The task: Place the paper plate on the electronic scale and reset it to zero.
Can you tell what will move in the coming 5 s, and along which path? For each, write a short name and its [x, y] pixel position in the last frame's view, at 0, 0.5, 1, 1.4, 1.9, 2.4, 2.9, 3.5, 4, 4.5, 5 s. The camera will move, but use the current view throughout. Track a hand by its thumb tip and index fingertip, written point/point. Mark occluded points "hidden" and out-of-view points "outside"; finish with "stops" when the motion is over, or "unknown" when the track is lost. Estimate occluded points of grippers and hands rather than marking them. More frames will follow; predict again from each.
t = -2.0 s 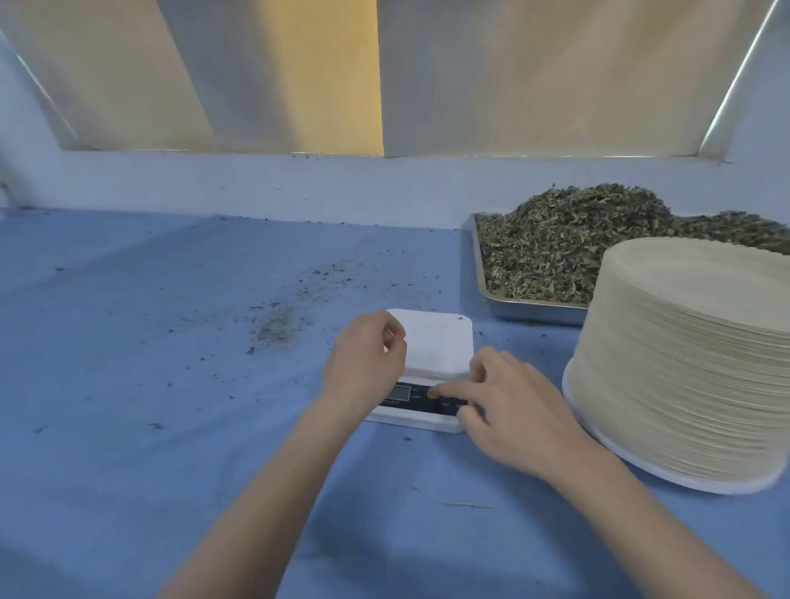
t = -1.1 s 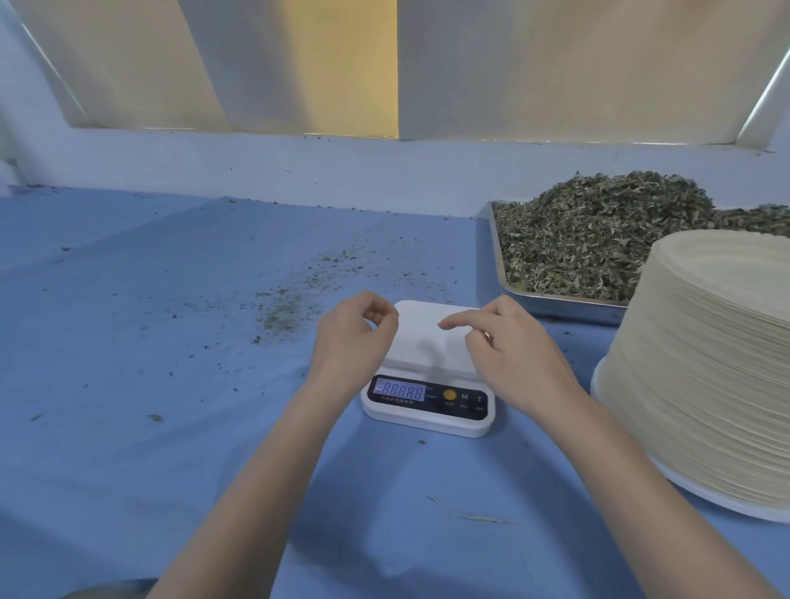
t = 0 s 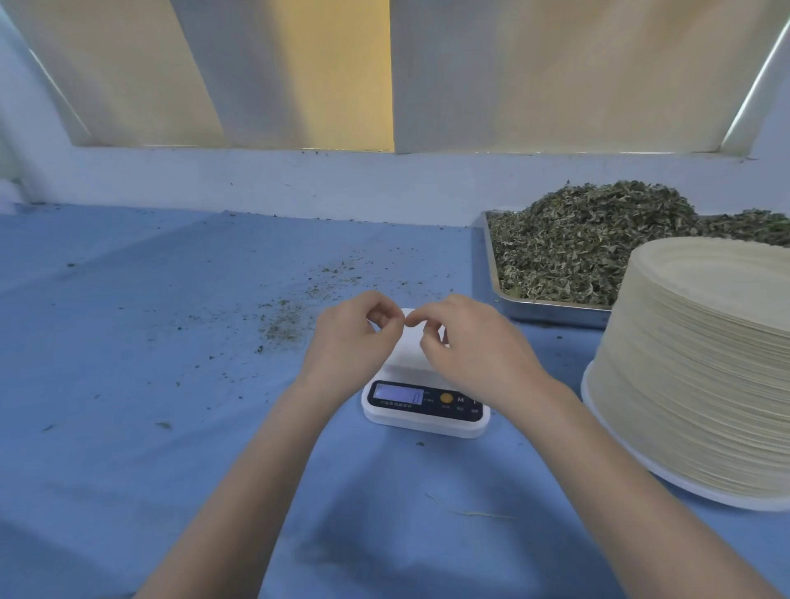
beige paper plate: [731, 284] [731, 284] [732, 291] [689, 220] [428, 288] [430, 335] [436, 338] stops
left hand: [396, 316]/[408, 319] [719, 203]/[737, 196] [641, 248]/[661, 239] [604, 173]/[613, 168] [370, 262]/[366, 250] [392, 297]/[373, 290] [422, 271]/[425, 260] [436, 276]/[438, 263] [419, 280]/[423, 264] [391, 281]/[391, 265] [393, 281]/[397, 266]
right hand: [424, 320]/[398, 314] [767, 202]/[735, 220] outside outside [504, 274]/[503, 281] [475, 306]/[488, 309] [454, 267]/[460, 255] [447, 269]/[448, 259] [464, 389]/[515, 309] [459, 395]/[522, 323] [440, 299]/[502, 259]

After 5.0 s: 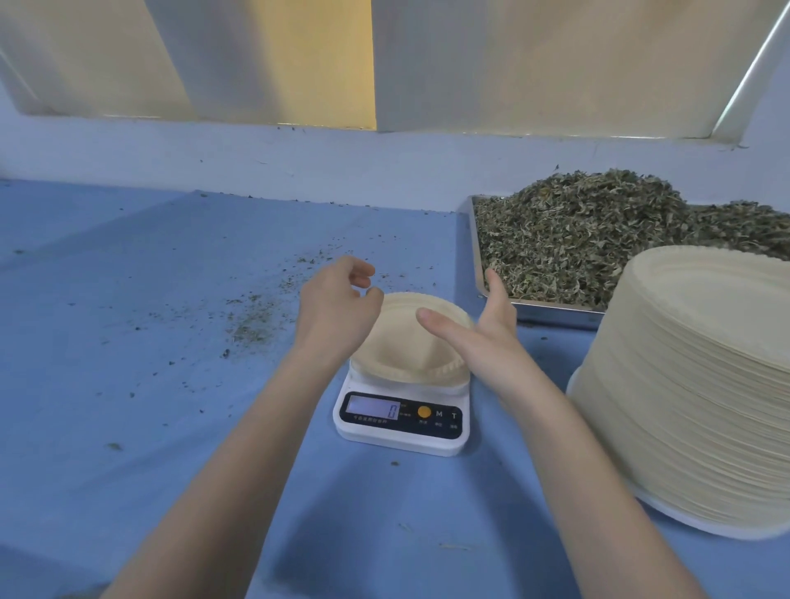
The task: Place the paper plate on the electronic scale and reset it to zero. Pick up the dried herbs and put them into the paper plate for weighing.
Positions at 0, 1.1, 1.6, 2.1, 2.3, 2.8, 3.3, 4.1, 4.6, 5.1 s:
beige paper plate: [411, 338] [411, 338] [411, 338] [411, 338] [411, 338] [411, 338] [411, 338] [410, 342] [399, 286] [407, 208]
handful of dried herbs: hidden [526, 270] [533, 240] [460, 222] [425, 268] [412, 335] [412, 335] [412, 337] [398, 281] [407, 204]
left hand: [369, 284]/[374, 267] [511, 277]/[518, 272] [509, 257]/[538, 227] [434, 259]/[469, 241] [403, 299]/[428, 281] [410, 282]/[429, 254] [411, 280]/[427, 257] [380, 289]/[366, 277] [335, 266]/[346, 239] [366, 193]/[358, 186]
right hand: [419, 308]/[488, 260] [510, 291]/[528, 273] [524, 249]/[531, 238] [445, 233]/[446, 229] [411, 285]/[411, 271] [413, 278]/[419, 257] [423, 272]/[419, 257] [449, 288]/[461, 285] [454, 261]/[456, 241] [438, 210]/[438, 214]

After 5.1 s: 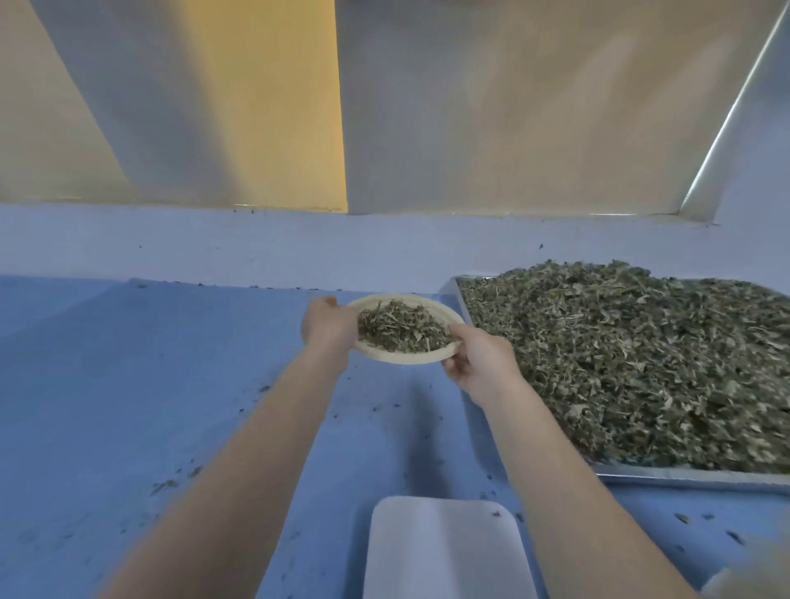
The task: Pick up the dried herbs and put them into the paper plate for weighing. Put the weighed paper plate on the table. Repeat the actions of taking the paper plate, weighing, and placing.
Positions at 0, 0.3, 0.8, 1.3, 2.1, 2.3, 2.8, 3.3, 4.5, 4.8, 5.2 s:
beige paper plate: [402, 329] [409, 311] [417, 296] stops
beige paper plate: outside outside outside outside outside outside outside outside [590, 403] [460, 500] [455, 562]
handful of dried herbs: [402, 326] [406, 309] [416, 294] stops
left hand: [349, 313]/[336, 300] [383, 309]/[376, 313] [403, 334]/[402, 329] [407, 315]/[414, 310] [559, 422]/[575, 425] [601, 431]/[618, 432] outside outside [512, 368]/[515, 367] [387, 472]/[375, 464] [388, 511]/[382, 503]
right hand: [443, 333]/[445, 340] [430, 312]/[431, 318] [427, 300]/[425, 300] [430, 294]/[424, 298] [549, 401]/[548, 384] [597, 408]/[584, 386] outside/[771, 321] outside [708, 361]/[675, 368] [528, 462]/[512, 459] [515, 516]/[510, 505]

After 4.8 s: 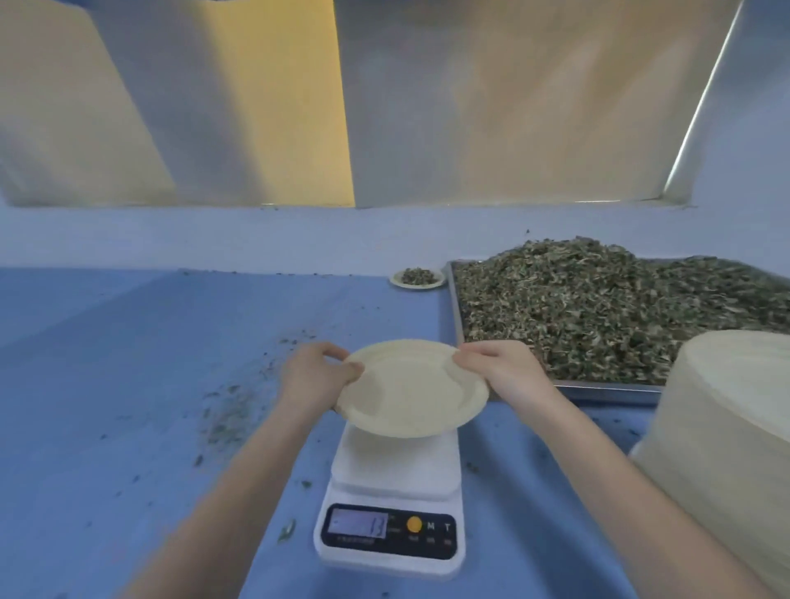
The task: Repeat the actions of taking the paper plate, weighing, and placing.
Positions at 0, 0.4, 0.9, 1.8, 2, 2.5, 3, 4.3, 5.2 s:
beige paper plate: [411, 388] [410, 436] stops
handful of dried herbs: hidden hidden hidden hidden hidden [521, 334] [514, 356] [405, 391] [400, 435]
left hand: [359, 365]/[351, 361] [362, 398]/[359, 393] [355, 393]/[354, 386] [379, 378]/[384, 366] [387, 384]/[393, 371] [506, 346]/[506, 317] [499, 369]/[507, 324] [391, 411]/[398, 361] [431, 359]/[447, 339]
right hand: [456, 358]/[448, 360] [453, 402]/[449, 394] [459, 398]/[446, 394] [443, 398]/[442, 369] [446, 437]/[446, 376] [517, 345]/[545, 320] [515, 380]/[521, 342] [415, 424]/[386, 360] [434, 359]/[431, 343]

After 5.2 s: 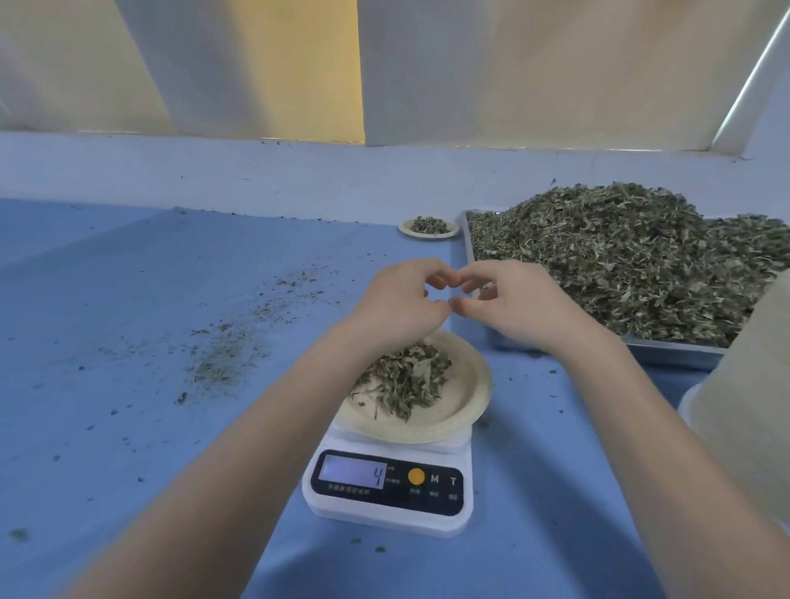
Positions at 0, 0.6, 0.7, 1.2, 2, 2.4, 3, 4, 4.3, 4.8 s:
handful of dried herbs: hidden [528, 316] [527, 317] [523, 310] [423, 307] [413, 360] stops
pinch of dried herbs: hidden hidden hidden hidden hidden hidden hidden [402, 313] [418, 272] [429, 281]
left hand: [443, 300]/[463, 278] [508, 319]/[506, 315] [505, 322]/[507, 320] [509, 321]/[511, 308] [406, 329]/[427, 283] [384, 319]/[414, 296] [352, 299]/[379, 268] [329, 289]/[352, 274] [360, 280]/[380, 270] [389, 271]/[408, 260]
right hand: [447, 300]/[443, 284] [523, 334]/[531, 328] [518, 335]/[514, 321] [521, 315]/[524, 303] [439, 326]/[422, 295] [439, 333]/[424, 305] [350, 351]/[359, 306] [383, 287]/[390, 289] [402, 236]/[405, 247] [412, 243]/[414, 255]

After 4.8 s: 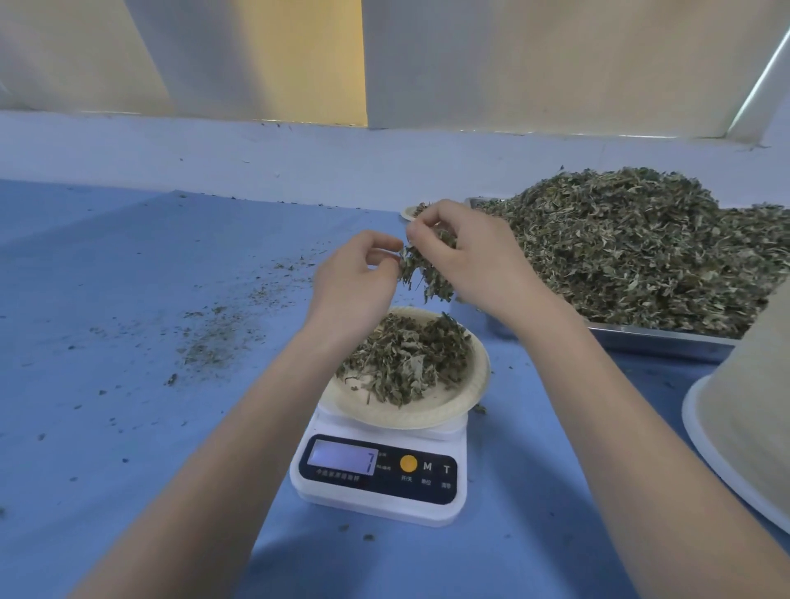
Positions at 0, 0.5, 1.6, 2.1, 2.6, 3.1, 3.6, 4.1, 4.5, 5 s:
beige paper plate: [402, 368] [402, 368] [379, 248] [423, 236] stops
beige paper plate: outside outside outside outside outside outside outside outside outside [391, 316]
handful of dried herbs: [401, 362] [401, 362] [380, 246] [426, 236] stops
handful of dried herbs: [410, 345] [410, 345] [385, 240] [427, 235] stops
left hand: [386, 251]/[406, 239] [467, 241]/[485, 227] [324, 211]/[341, 224] [345, 242]/[345, 254] [357, 241]/[358, 250] [454, 208]/[462, 206] outside outside [689, 183]/[727, 174] [330, 305]/[324, 307]
right hand: [410, 221]/[412, 234] [496, 268]/[501, 271] [442, 256]/[440, 259] [432, 251]/[433, 246] [420, 255]/[419, 257] [444, 227]/[439, 239] outside outside outside [469, 283]/[467, 298]

